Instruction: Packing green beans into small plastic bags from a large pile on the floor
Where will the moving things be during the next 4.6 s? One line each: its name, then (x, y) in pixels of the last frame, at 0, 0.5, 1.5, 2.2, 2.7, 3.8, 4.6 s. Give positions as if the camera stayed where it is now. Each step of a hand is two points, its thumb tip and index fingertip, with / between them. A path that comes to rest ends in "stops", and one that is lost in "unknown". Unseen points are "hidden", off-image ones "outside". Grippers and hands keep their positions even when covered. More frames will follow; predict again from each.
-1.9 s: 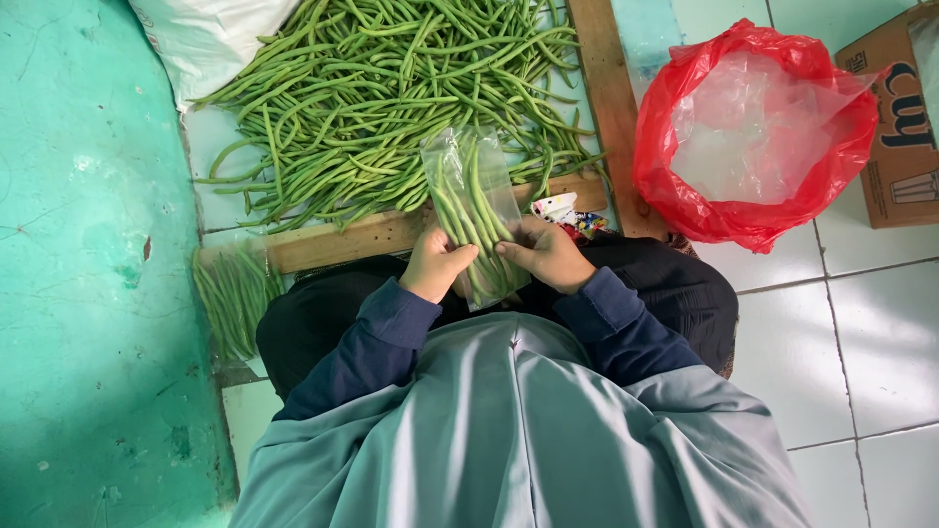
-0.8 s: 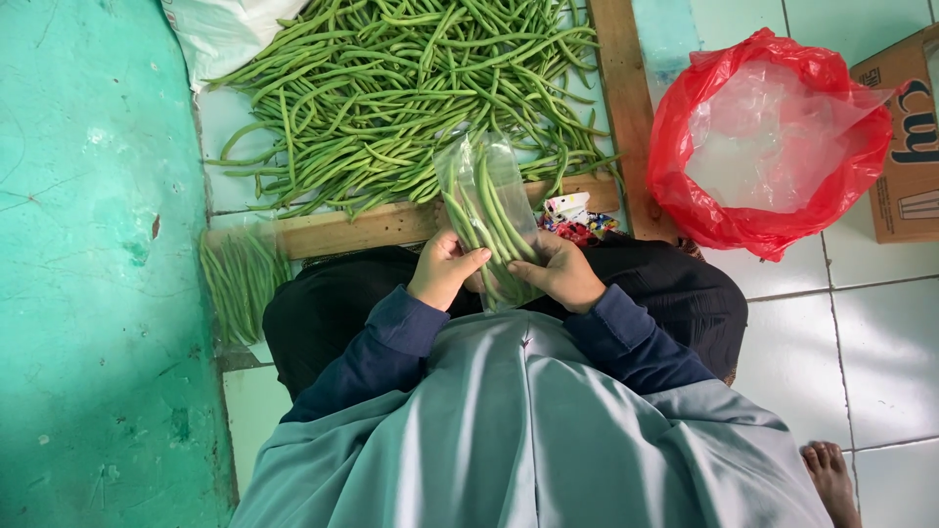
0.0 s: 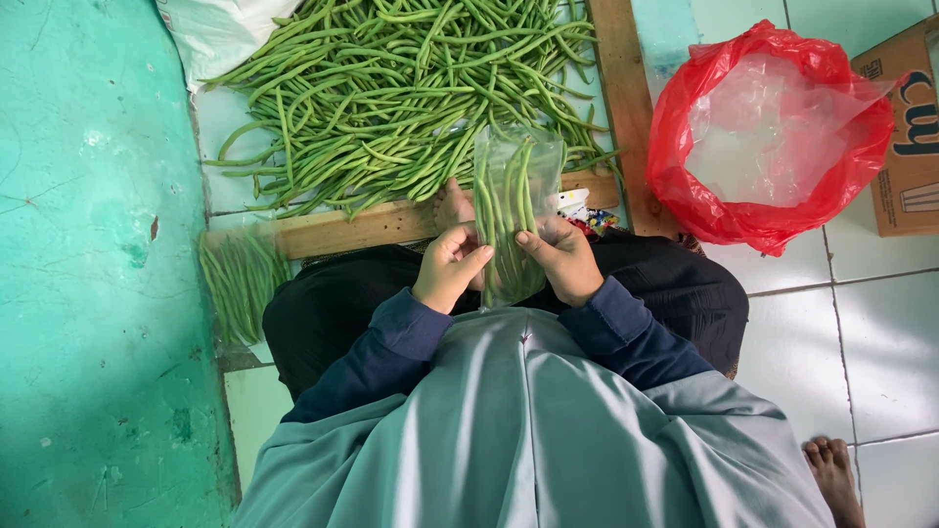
left hand: (496, 245)/(492, 234) (496, 244)/(489, 244) (501, 247)/(497, 238) (496, 247)/(488, 243) (486, 256)/(485, 247) (455, 239)/(457, 237) (490, 254)/(475, 203)
right hand: (511, 230)/(516, 236) (504, 241)/(510, 238) (498, 238)/(500, 232) (492, 246)/(498, 231) (568, 198)/(572, 179) (578, 185)/(577, 184) (548, 220)/(557, 216)

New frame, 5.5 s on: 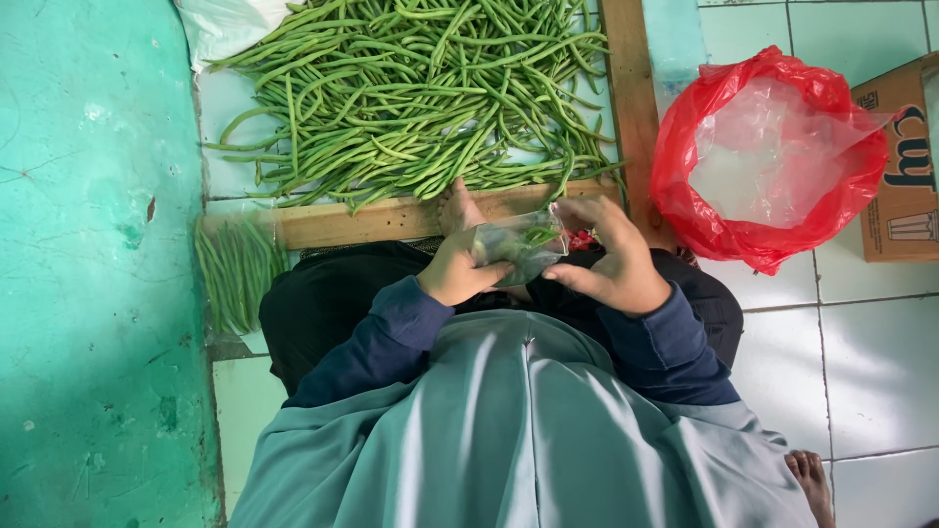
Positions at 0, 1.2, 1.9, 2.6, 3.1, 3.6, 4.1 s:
small clear bag of green beans: (519, 246) (537, 267) (535, 272) (524, 260) (523, 261) (520, 262) (516, 266)
left hand: (517, 263)/(516, 235) (526, 268)/(531, 257) (526, 259)/(539, 256) (519, 245)/(531, 242) (519, 247)/(527, 245) (514, 247)/(521, 246) (512, 254)/(517, 250)
right hand: (544, 275)/(561, 204) (572, 277)/(566, 267) (557, 275)/(562, 270) (548, 261)/(546, 249) (546, 257)/(552, 246) (533, 254)/(547, 251) (516, 264)/(521, 258)

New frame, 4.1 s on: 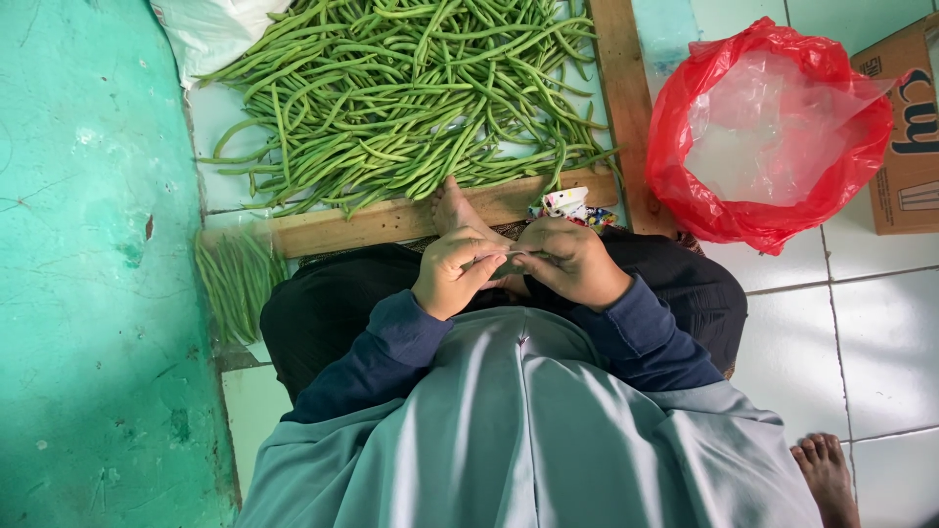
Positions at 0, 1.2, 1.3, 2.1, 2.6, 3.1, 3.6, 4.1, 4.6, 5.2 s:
small clear bag of green beans: (508, 261) (369, 233) (336, 234) (242, 298) (253, 307) (253, 301) (248, 295) (257, 292) stops
left hand: (504, 250)/(508, 245) (341, 272)/(324, 268) (309, 280)/(292, 273) (247, 344)/(235, 345) (242, 360)/(229, 367) (244, 374)/(240, 384) (228, 371)/(248, 369) (265, 354)/(235, 356) (452, 306)/(447, 281) (447, 289)/(443, 268)
right hand: (508, 260)/(512, 253) (393, 214)/(393, 209) (351, 208)/(354, 203) (242, 241)/(233, 240) (258, 267)/(251, 262) (248, 265)/(226, 235) (270, 248)/(262, 237) (337, 262)/(328, 252) (466, 235)/(487, 215) (495, 286)/(515, 265)

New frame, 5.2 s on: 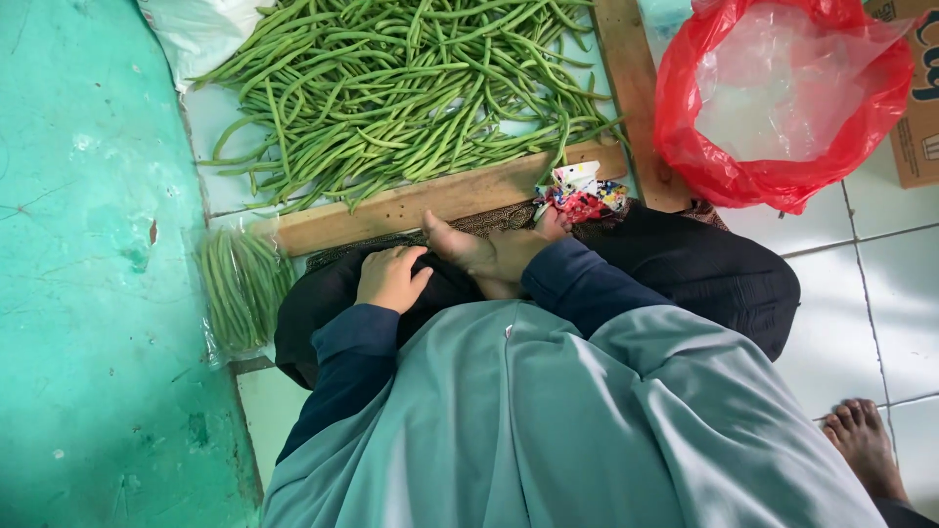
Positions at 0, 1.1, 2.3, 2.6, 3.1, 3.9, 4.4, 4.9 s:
left hand: (429, 269)/(425, 250) (380, 155)/(366, 136) (412, 157)/(412, 151) (415, 144)/(422, 135) (416, 142)/(410, 125) (411, 157)/(404, 138) (472, 180)/(469, 156) (702, 137)/(720, 112)
right hand: (479, 263)/(498, 242) (467, 93)/(463, 70) (478, 120)/(481, 87) outside (438, 22)/outside (512, 87)/(520, 71) (575, 162)/(574, 147) (725, 96)/(738, 77)

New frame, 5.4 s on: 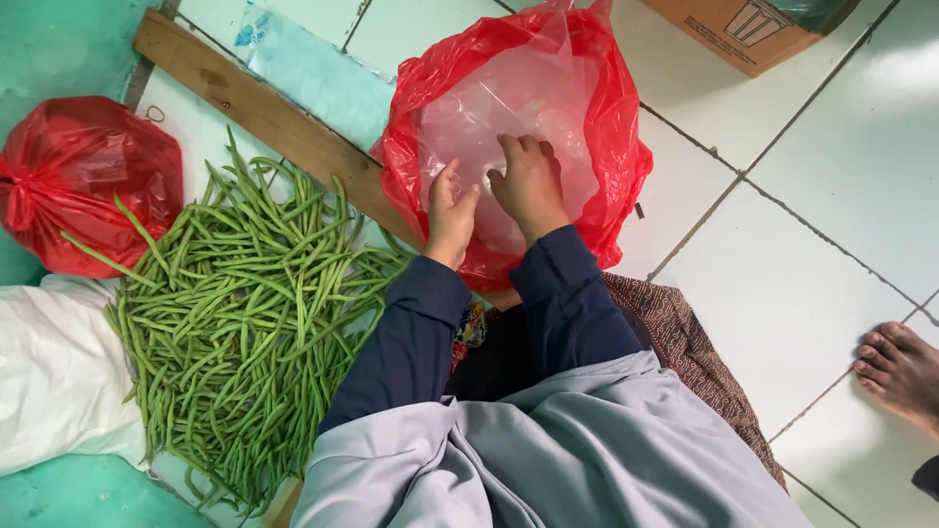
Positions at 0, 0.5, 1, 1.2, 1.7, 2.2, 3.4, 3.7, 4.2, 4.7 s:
empty small clear plastic bag: hidden (485, 160) (476, 168) (469, 176) (436, 181) (427, 185) (440, 277) (401, 370) (354, 408) (368, 442)
left hand: (476, 188)/(455, 158) (475, 197)/(455, 168) (472, 194)/(456, 165) (469, 189)/(455, 161) (453, 179)/(412, 157) (422, 185)/(419, 178) (373, 343)/(370, 339) (350, 439)/(353, 429) (319, 474)/(322, 466) (363, 488)/(371, 484)
right hand: (494, 174)/(502, 139) (496, 174)/(497, 171) (490, 160)/(490, 154) (482, 158)/(482, 153) (475, 174)/(470, 169) (467, 182)/(465, 154) (496, 254)/(507, 248) (453, 314)/(456, 317) (415, 333)/(411, 331) (416, 389)/(419, 390)

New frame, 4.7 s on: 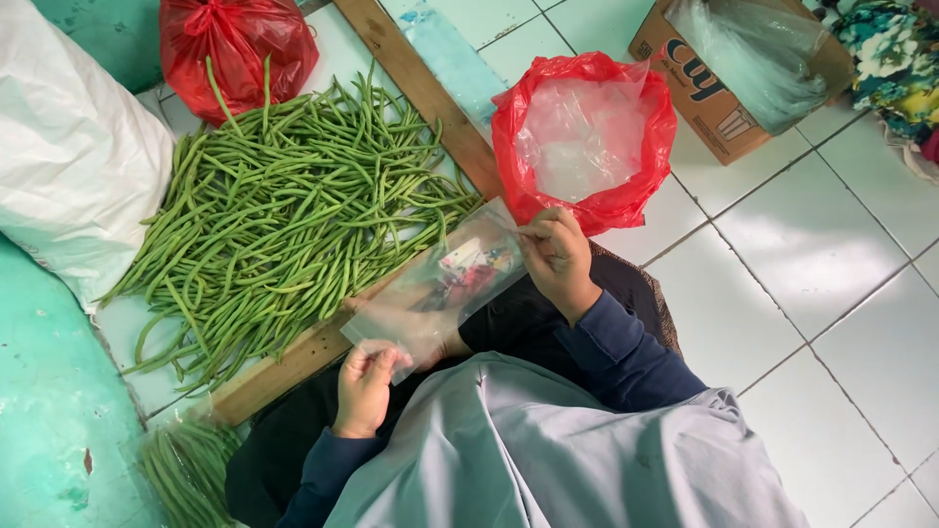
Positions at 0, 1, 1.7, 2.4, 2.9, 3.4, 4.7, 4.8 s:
empty small clear plastic bag: (437, 289) (432, 299) (405, 322) (404, 321) (408, 322) (420, 324) (437, 285) (432, 286)
left hand: (390, 353)/(394, 355) (380, 340)/(362, 332) (411, 353)/(408, 348) (412, 350)/(416, 349) (412, 354)/(409, 355) (416, 340)/(415, 346) (365, 313)/(336, 297) (361, 310)/(339, 292)
right hand: (519, 233)/(523, 232) (496, 262)/(503, 265) (423, 365)/(426, 355) (424, 361)/(427, 341) (433, 319)/(433, 314) (437, 310)/(445, 301) (483, 308)/(497, 291) (480, 302)/(498, 282)

